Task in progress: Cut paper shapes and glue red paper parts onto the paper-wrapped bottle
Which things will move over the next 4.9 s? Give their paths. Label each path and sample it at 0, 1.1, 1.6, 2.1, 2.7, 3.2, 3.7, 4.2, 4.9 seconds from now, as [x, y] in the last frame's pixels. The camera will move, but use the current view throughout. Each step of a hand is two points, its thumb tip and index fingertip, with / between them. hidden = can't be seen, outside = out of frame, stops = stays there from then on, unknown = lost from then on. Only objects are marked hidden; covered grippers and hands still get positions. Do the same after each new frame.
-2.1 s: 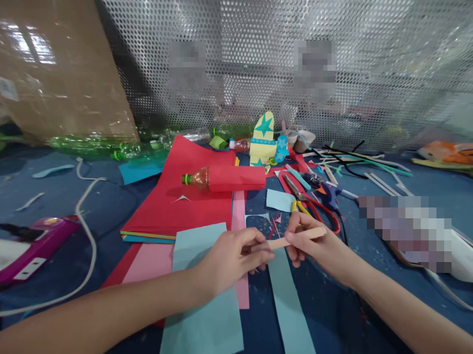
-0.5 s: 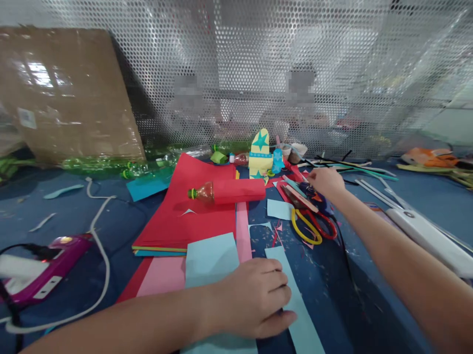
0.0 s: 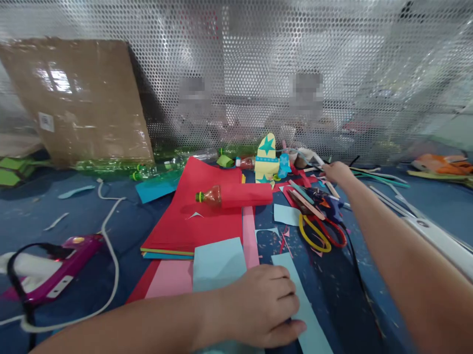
white marker with green end: [318, 160] [324, 279] [327, 283] [315, 259] [312, 262] [312, 261] [316, 258] [324, 256] [329, 244]
left hand: [307, 333]/[295, 315] [295, 286]/[292, 286] [304, 287]/[291, 280] [312, 330]/[300, 299] [307, 321]/[300, 297] [307, 319]/[300, 297] [306, 319]/[301, 297] [306, 319]/[300, 297] [305, 315]/[300, 294]
right hand: [309, 167]/[311, 164] [289, 271]/[301, 276] [298, 271]/[309, 279] [293, 252]/[305, 258] [290, 257]/[304, 265] [291, 255]/[303, 262] [294, 249]/[309, 259] [303, 247]/[319, 257] [306, 231]/[314, 243]

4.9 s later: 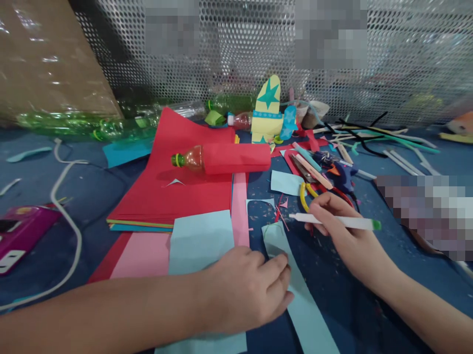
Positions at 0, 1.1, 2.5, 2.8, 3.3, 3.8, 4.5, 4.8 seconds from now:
light blue paper strip: [300, 293] [302, 256] [311, 289] [273, 299] [279, 288] [296, 287] stops
white marker with green end: [336, 221] [356, 246] [334, 217] [325, 218] [316, 231] [325, 225] [314, 225] [313, 227]
left hand: [294, 297]/[290, 271] [293, 277]/[289, 255] [279, 276]/[302, 262] [280, 277]/[297, 265] [271, 265]/[277, 260] [277, 268]/[290, 262] [276, 274]/[292, 261] [276, 276]/[292, 262]
right hand: [308, 204]/[316, 218] [333, 245]/[326, 251] [309, 217]/[316, 215] [298, 216]/[311, 217] [294, 227]/[295, 228] [322, 202]/[298, 209] [296, 214]/[315, 225] [295, 216]/[313, 228]

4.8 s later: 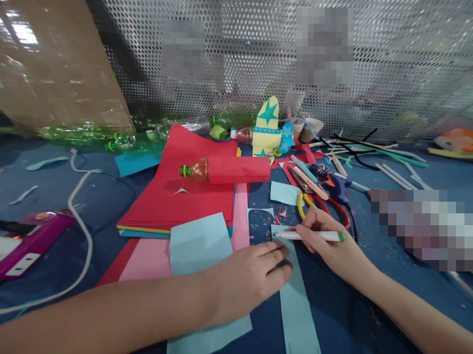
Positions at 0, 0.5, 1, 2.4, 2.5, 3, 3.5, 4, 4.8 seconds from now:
white marker with green end: [310, 235] [309, 234] [323, 231] [346, 246] hidden [309, 271] [300, 274] [334, 223] [273, 183]
left hand: [276, 283]/[292, 270] [277, 281]/[291, 270] [278, 282]/[292, 269] [263, 253]/[269, 236] [258, 258]/[270, 242] [256, 258]/[273, 247] [257, 265]/[277, 252] [276, 245]/[276, 226] [274, 252]/[280, 227]
right hand: [294, 224]/[310, 236] [294, 224]/[311, 234] [307, 221]/[326, 232] [334, 222]/[338, 240] [331, 236]/[336, 252] [296, 264]/[298, 268] [291, 274]/[289, 279] [308, 211]/[302, 212] [314, 215]/[315, 204]

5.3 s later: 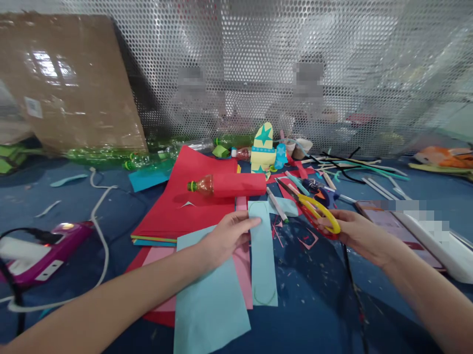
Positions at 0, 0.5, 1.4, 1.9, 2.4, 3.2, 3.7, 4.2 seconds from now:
light blue paper strip: [262, 253] [252, 258] [266, 269] [269, 269] [269, 269] [268, 268] [270, 269] [264, 269]
red and yellow handled scissors: [305, 202] [312, 235] [300, 257] stops
left hand: [267, 221]/[265, 224] [267, 213]/[263, 219] [276, 221]/[269, 222] [277, 222]/[268, 223] unknown
right hand: [314, 226]/[315, 219] [334, 250]/[302, 257] [314, 315]/[281, 244] [320, 298]/[286, 244] [319, 303]/[284, 243] [322, 295]/[287, 242] [315, 296]/[280, 256] [318, 294]/[287, 278]

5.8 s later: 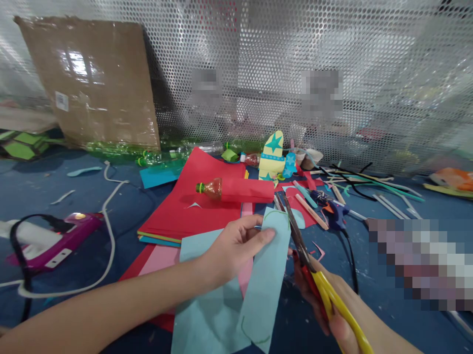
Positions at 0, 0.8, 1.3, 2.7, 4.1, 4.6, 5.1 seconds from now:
light blue paper strip: [266, 273] [251, 261] [243, 245] [240, 230] [237, 225] stops
left hand: [281, 230]/[276, 237] [276, 223]/[272, 233] [270, 217]/[271, 231] [290, 257]/[283, 272] [271, 224]/[281, 252] stops
right hand: [336, 326]/[288, 275] [344, 330]/[306, 297] unknown

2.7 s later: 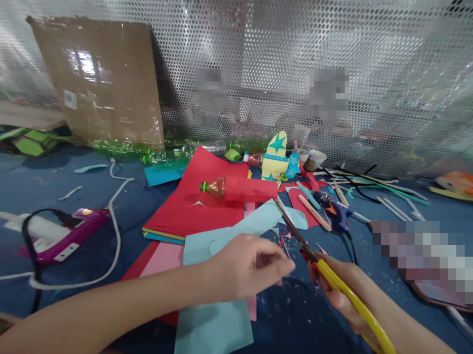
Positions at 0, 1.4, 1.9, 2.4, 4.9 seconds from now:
light blue paper strip: [244, 228] [241, 223] [242, 223] [242, 220] [239, 186]
red and yellow handled scissors: [317, 261] hidden [317, 271] [318, 272] [310, 270]
left hand: [294, 256]/[286, 271] [275, 223]/[285, 251] [274, 224]/[286, 254] [274, 222]/[285, 251] [266, 208]/[274, 224]

